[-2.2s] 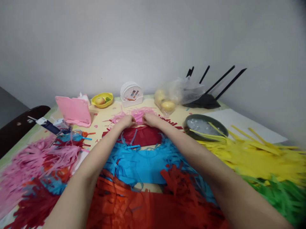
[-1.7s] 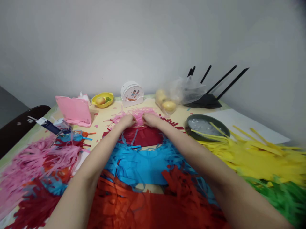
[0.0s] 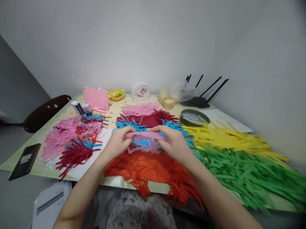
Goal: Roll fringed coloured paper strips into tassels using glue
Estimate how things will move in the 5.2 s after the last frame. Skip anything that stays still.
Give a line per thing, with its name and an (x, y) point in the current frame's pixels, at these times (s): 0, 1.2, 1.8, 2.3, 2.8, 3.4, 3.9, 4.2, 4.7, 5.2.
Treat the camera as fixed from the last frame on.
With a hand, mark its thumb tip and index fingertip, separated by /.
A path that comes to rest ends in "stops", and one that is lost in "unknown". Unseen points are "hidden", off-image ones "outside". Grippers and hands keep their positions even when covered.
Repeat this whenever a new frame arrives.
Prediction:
pink fringed paper strip: (144, 137) (155, 156) (152, 155) (155, 153) (155, 154) (156, 152) (156, 151) (153, 149) stops
left hand: (133, 136)/(136, 135) (149, 161)/(145, 161) (143, 150)/(137, 156) (151, 153)/(147, 156) (150, 155)/(142, 155) (149, 151)/(144, 151) (137, 151)/(144, 156) (139, 149)/(139, 155) (143, 148)/(141, 148) (142, 146)/(143, 150)
right hand: (156, 137)/(148, 134) (176, 152)/(167, 165) (159, 153)/(166, 159) (161, 153)/(170, 157) (161, 152)/(170, 157) (164, 150)/(166, 152) (170, 151)/(169, 157) (170, 152)/(167, 158) (164, 152)/(163, 153) (166, 151)/(160, 151)

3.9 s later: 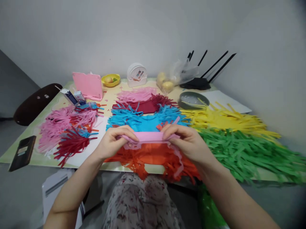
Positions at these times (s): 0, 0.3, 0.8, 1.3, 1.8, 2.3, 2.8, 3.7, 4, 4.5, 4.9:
pink fringed paper strip: (149, 137) (146, 136) (146, 135) (145, 134) (146, 135) (146, 135) (143, 144) (141, 142) (149, 127) (145, 112) (143, 102)
left hand: (129, 139)/(137, 143) (131, 136)/(132, 142) (136, 135)/(135, 135) (134, 133)/(136, 137) (136, 139)/(137, 138) (135, 137)/(140, 138) (135, 145)/(141, 141) (131, 137)/(139, 137) (143, 117)/(146, 116) (139, 90)/(139, 94) (138, 91)/(137, 94)
right hand: (163, 136)/(163, 142) (163, 137)/(161, 143) (158, 137)/(157, 138) (160, 136)/(154, 136) (156, 138)/(153, 138) (157, 137)/(153, 138) (162, 145)/(155, 150) (139, 143)/(137, 143) (146, 118)/(142, 117) (185, 91)/(183, 93) (181, 101)/(182, 100)

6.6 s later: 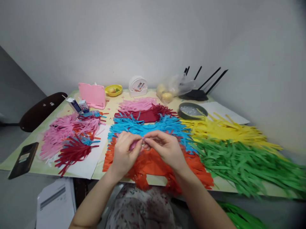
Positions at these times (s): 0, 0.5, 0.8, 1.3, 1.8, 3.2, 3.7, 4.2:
pink fringed paper strip: (139, 146) (142, 154) (144, 155) (143, 161) (136, 158) hidden hidden hidden
small clear plastic ring: (144, 139) (144, 143) (145, 142) (146, 144) hidden hidden hidden hidden
left hand: (141, 140)/(142, 142) (143, 145)/(142, 146) (143, 145)/(144, 146) (144, 148)/(142, 146) (139, 147)/(138, 148) (220, 132)/(219, 133) (226, 138)/(224, 132) (222, 128)/(218, 129)
right hand: (145, 140)/(144, 139) (144, 142)/(144, 144) (145, 141)/(145, 144) (146, 142)/(147, 148) (144, 139)/(147, 147) (256, 134)/(247, 130) (239, 136)/(240, 134) (238, 135)/(232, 133)

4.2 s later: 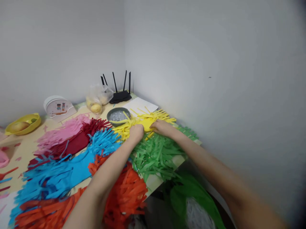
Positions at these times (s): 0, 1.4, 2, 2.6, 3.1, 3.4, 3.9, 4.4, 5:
yellow fringed paper strip: (147, 124) (149, 122) (149, 119) (136, 120) (106, 100) (70, 133) (70, 193) (52, 212) (65, 199)
yellow fringed paper strip: hidden hidden hidden (135, 124) (102, 105) (59, 141) (65, 199) (46, 220) (60, 208)
left hand: (142, 130)/(141, 131) (147, 128)/(145, 127) (144, 116)/(143, 117) (128, 105)/(129, 108) (86, 85)/(92, 90) (57, 156)/(59, 154) (57, 214)/(62, 208) outside/(46, 228) (55, 224)/(63, 219)
right hand: (153, 130)/(151, 129) (155, 126)/(153, 126) (144, 132)/(141, 129) unknown

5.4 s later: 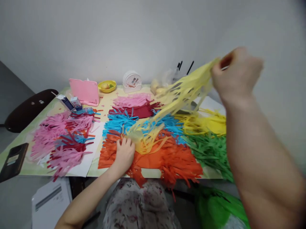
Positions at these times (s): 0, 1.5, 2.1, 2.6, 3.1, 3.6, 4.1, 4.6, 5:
yellow fringed paper strip: (194, 83) (147, 132) (147, 131) (148, 138) (146, 139) (145, 142) (141, 139) (139, 142) (140, 143)
yellow fringed paper strip: (140, 139) (136, 131) stops
left hand: (131, 148)/(133, 147) (140, 132)/(135, 131) (148, 138)/(146, 126) (130, 135)/(137, 132) (124, 143)/(132, 147) (134, 142)/(126, 146) (125, 140)/(123, 143) (132, 141)/(125, 145) (133, 143)/(126, 145)
right hand: (219, 66)/(217, 64) (156, 130)/(159, 134) (165, 129)/(166, 133) (163, 134)/(158, 132) (162, 137)/(162, 145) (169, 139)/(163, 145) (157, 135)/(153, 133) (146, 141)/(153, 144) (147, 144)/(153, 144)

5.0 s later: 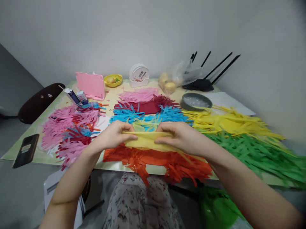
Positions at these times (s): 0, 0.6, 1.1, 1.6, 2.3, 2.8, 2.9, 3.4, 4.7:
yellow fringed paper strip: (146, 139) (148, 138) (149, 139) (148, 142) (147, 146) (148, 144) (147, 143) (146, 144) (148, 151)
left hand: (139, 138)/(131, 140) (138, 137)/(133, 140) (132, 136)/(137, 136) (133, 143)/(132, 147) (138, 147)/(138, 147) (134, 144)/(140, 144) (132, 144)/(138, 147) (136, 145)/(137, 141) (135, 150)/(140, 152)
right hand: (154, 140)/(160, 141) (157, 137)/(164, 140) (165, 140)/(163, 139) (166, 145)/(167, 148) (157, 146)/(157, 145) (161, 144)/(156, 144) (162, 145)/(156, 146) (159, 144)/(154, 141) (164, 155)/(157, 160)

